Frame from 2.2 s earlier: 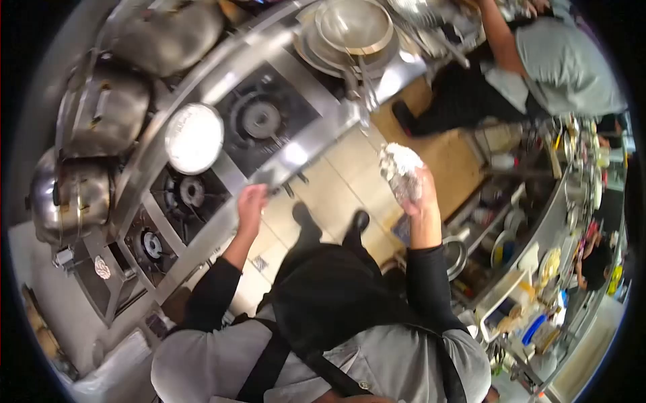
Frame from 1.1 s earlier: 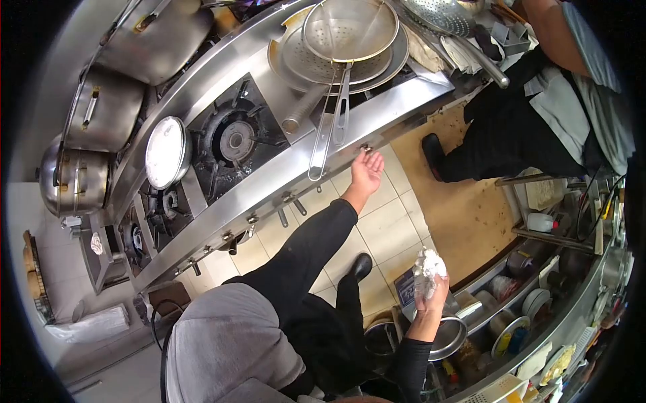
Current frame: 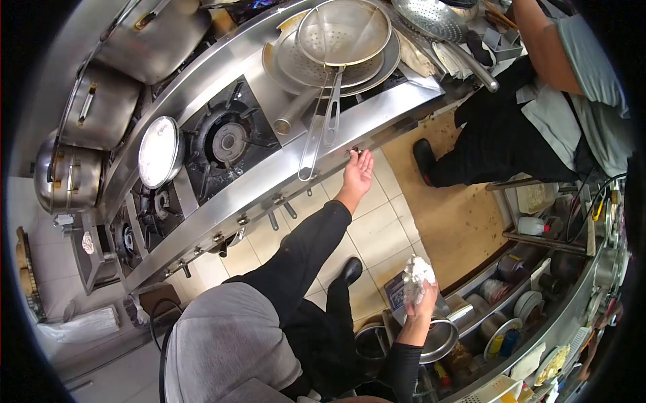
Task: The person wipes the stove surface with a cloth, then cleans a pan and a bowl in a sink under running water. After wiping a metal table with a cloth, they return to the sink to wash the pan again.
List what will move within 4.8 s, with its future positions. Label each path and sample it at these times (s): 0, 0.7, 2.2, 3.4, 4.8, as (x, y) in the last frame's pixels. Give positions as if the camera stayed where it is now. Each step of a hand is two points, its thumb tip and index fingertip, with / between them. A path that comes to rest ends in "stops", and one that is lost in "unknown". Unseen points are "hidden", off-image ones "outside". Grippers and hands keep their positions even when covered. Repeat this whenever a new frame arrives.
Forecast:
round metal bowl: (159, 152) (159, 152) (148, 200) (64, 260) (86, 234)
left hand: (351, 150)/(360, 150) (351, 153)/(360, 151) (138, 234)/(142, 227) (69, 273)/(70, 271) (54, 227)/(54, 221)
right hand: (419, 273)/(420, 262) (420, 274)/(419, 262) (135, 237)/(136, 231) (67, 252)/(69, 250) (69, 230)/(67, 228)

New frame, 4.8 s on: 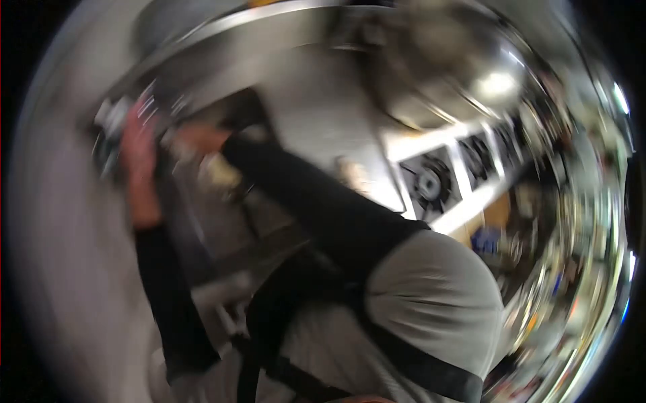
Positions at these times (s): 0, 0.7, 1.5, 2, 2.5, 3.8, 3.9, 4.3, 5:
left hand: (137, 126)/(141, 109) (142, 181)/(143, 175) (168, 127)/(167, 118) (166, 163)/(163, 159) (182, 113)/(181, 107) (169, 136)/(190, 138) (167, 141)/(180, 137) (165, 160)/(173, 149) (177, 129)/(181, 127)
right hand: (185, 150)/(174, 145) (165, 143)/(168, 135) (177, 132)/(173, 128) (162, 142)/(165, 137) (172, 124)/(168, 136) (177, 158)/(173, 161) (174, 151)/(174, 150) (154, 145)/(158, 141) (187, 115)/(170, 131)

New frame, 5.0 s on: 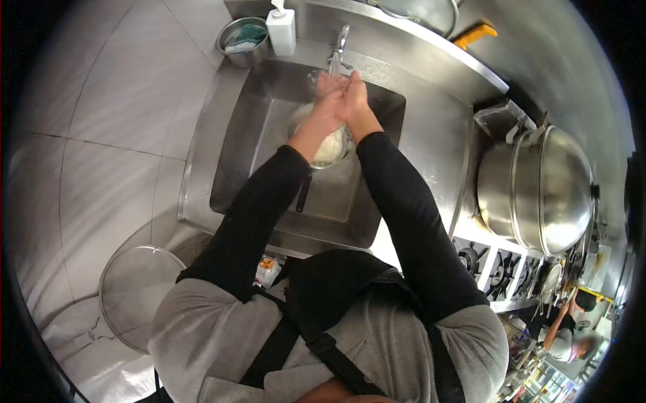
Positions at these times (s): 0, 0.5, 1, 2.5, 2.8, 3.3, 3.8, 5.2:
left hand: (341, 75)/(344, 77) (299, 93)/(303, 87) (358, 67)/(361, 77) (313, 79)/(321, 73) (346, 85)/(338, 86) (301, 89)/(296, 87) (349, 74)/(340, 66) (338, 72)/(338, 79)
right hand: (354, 72)/(331, 70) (309, 78)/(314, 76) (323, 79)/(328, 75) (316, 56)/(315, 57) (336, 64)/(329, 67) (315, 72)/(318, 72) (329, 97)/(322, 71) (341, 122)/(323, 104)

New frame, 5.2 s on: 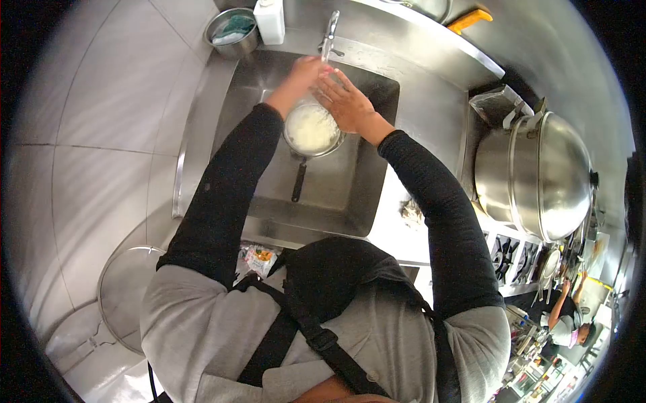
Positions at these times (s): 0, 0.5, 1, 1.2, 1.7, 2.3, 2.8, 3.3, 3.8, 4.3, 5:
white cleaning cloth: (411, 213) (411, 213) (411, 213) (411, 213) (411, 213) (411, 213) (430, 223) (431, 75) (400, 174) (395, 102) (237, 218)
left hand: (329, 60)/(329, 66) (333, 72)/(336, 72) (333, 76)/(331, 77) (327, 71)/(329, 73) (293, 79)/(298, 79) (330, 74)/(321, 77) (281, 147)/(278, 128) (299, 192)/(294, 181) (430, 188)/(426, 162) (414, 120)/(416, 112) (261, 238)/(251, 226)
right hand: (334, 110)/(315, 92) (338, 110)/(319, 91) (337, 114)/(319, 94) (333, 109)/(316, 91) (302, 59)/(306, 59) (364, 138)/(368, 138) (427, 236)/(447, 223) (424, 97)/(431, 90) (434, 206)/(440, 185) (431, 300)/(432, 297) (410, 246)/(428, 230)

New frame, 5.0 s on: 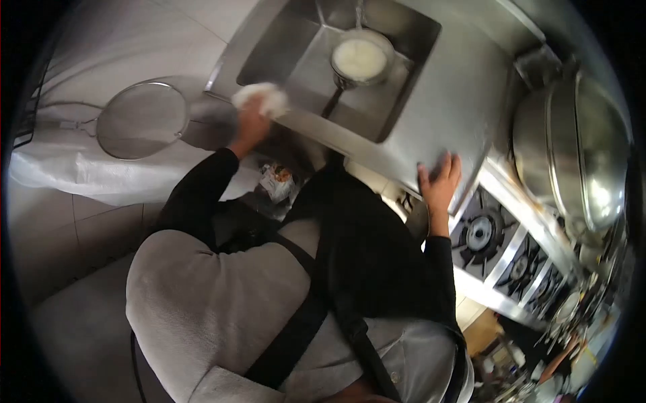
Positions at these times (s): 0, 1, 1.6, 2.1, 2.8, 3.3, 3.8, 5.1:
white cleaning cloth: (259, 99) (359, 7) (353, 16) (310, 43) (352, 6) (366, 45) (436, 144) (430, 307)
left hand: (272, 111)/(266, 96) outside outside (294, 25)/(307, 28) (367, 0)/(375, 9) (363, 14)/(362, 19) (352, 2)/(346, 5) (464, 294)/(467, 293)
right hand: (426, 167)/(450, 156) outside (386, 2)/(369, 4) outside (360, 10)/(367, 10) (357, 30)/(350, 32) (430, 126)/(434, 126) (445, 331)/(436, 328)

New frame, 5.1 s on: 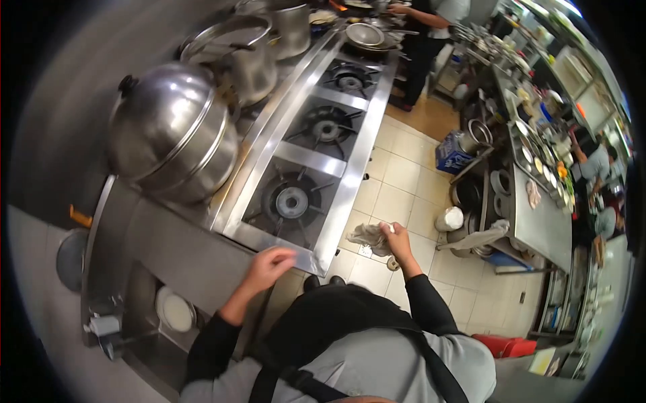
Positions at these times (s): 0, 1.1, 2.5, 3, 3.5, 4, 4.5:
white cleaning cloth: (371, 238) (397, 114) (364, 81) (377, 104) (343, 54) (320, 35) (312, 54)
left hand: (292, 263)/(294, 255) (374, 150)/(368, 147) (375, 68)/(371, 64) (365, 95)/(361, 95) (373, 122)/(370, 124) (396, 147)/(394, 149) (390, 159)/(390, 162)
right hand: (382, 225)/(385, 232) (401, 119)/(396, 114) (369, 85)/(363, 81) (382, 105)/(377, 105) (339, 56)/(336, 52) (326, 38)/(323, 38) (316, 55)/(311, 53)

